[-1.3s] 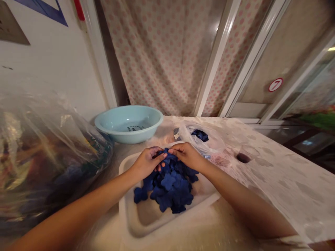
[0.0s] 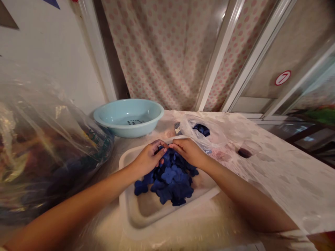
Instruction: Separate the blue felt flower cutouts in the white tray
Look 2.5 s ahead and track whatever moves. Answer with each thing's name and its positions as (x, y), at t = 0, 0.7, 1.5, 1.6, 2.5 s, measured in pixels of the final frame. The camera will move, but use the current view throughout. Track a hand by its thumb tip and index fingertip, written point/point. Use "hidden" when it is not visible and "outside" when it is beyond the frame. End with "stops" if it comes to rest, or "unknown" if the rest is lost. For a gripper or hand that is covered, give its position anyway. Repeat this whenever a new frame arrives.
right hand: (169, 146)/(178, 152) (172, 142)/(174, 149) (169, 148)/(169, 152) (170, 150)/(171, 152) (171, 146)/(169, 147)

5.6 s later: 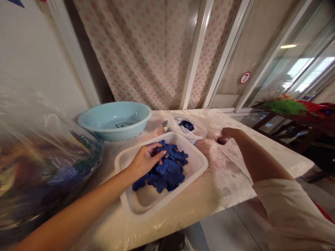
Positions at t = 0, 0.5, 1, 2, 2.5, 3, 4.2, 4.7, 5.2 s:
left hand: (167, 151)/(165, 151) (167, 152)/(166, 151) (167, 152)/(165, 151) (168, 153)/(166, 151) (168, 153)/(166, 153) (167, 153)/(166, 151) (159, 145)/(161, 147) (159, 143)/(158, 147) (157, 141)/(156, 145)
right hand: (217, 136)/(222, 137) (219, 139)/(224, 139) (221, 130)/(222, 132) (230, 132)/(230, 133) (226, 132)/(226, 131) (228, 131)/(229, 132) (175, 145)/(172, 140) (163, 148)/(164, 149) (163, 154)/(164, 147)

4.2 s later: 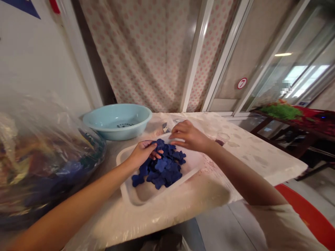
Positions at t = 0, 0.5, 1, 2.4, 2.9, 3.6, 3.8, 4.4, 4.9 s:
small stack of blue felt flowers: (159, 144) (156, 143) (158, 143) (149, 125) (152, 138) (151, 134) (147, 133) (149, 136) (156, 139)
left hand: (158, 144)/(160, 145) (158, 142)/(157, 146) (156, 141)/(156, 144) (149, 128)/(147, 128) (153, 139)/(151, 140) (151, 137)/(155, 135) (148, 135)/(152, 132) (149, 138)/(151, 136) (156, 140)/(155, 141)
right hand: (173, 143)/(171, 140) (161, 146)/(163, 147) (162, 152)/(163, 146) (154, 154)/(157, 155) (155, 159)/(157, 154) (160, 141)/(161, 143) (158, 144)/(161, 145) (161, 141)/(161, 139) (161, 143)/(157, 143)

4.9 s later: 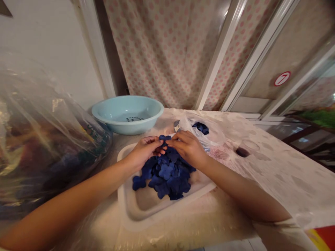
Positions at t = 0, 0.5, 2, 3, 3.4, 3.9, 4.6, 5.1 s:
small stack of blue felt flowers: (165, 140) (162, 138) (168, 143) (167, 143) (161, 141) (173, 146) (173, 144) (168, 143)
left hand: (165, 142)/(164, 142) (163, 138)/(159, 140) (167, 143)/(165, 143) (167, 142)/(164, 143) (160, 140)/(159, 137) (171, 150)/(170, 156) (172, 148)/(169, 157) (170, 145)/(168, 150)
right hand: (170, 146)/(166, 144) (166, 155)/(177, 151) (167, 154)/(170, 152) (168, 152)/(170, 150) (170, 146)/(170, 146) (168, 160)/(177, 157) (170, 154)/(179, 152) (185, 129)/(188, 136)

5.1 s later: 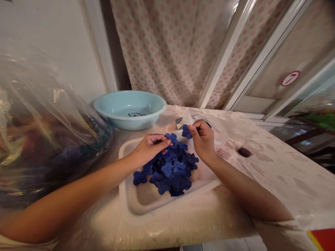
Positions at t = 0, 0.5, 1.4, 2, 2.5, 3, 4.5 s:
left hand: (173, 142)/(171, 147) (173, 141)/(171, 148) (170, 141)/(169, 145) (170, 140)/(169, 144) (161, 130)/(171, 133) (168, 137)/(170, 133) (171, 142)/(171, 136)
right hand: (189, 126)/(192, 133) (176, 140)/(180, 144) (180, 138)/(185, 138) (178, 134)/(176, 132) (175, 140)/(174, 135) (173, 144)/(176, 145) (170, 150)/(175, 148)

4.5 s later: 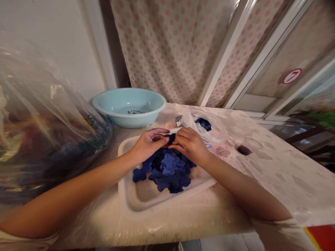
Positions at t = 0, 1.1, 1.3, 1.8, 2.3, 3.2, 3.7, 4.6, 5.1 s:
left hand: (170, 139)/(171, 134) (170, 139)/(171, 137) (169, 138)/(169, 136) (168, 138)/(166, 134) (170, 136)/(164, 134) (171, 138)/(167, 137) (170, 144)/(170, 143) (168, 133)/(167, 135) (171, 137)/(174, 139)
right hand: (170, 148)/(174, 146) (172, 144)/(174, 147) (171, 146)/(172, 147) (170, 148)/(175, 148) (173, 142)/(172, 142) (172, 144)/(176, 147) (171, 151)/(180, 149) (167, 159)/(175, 153) (169, 141)/(173, 143)

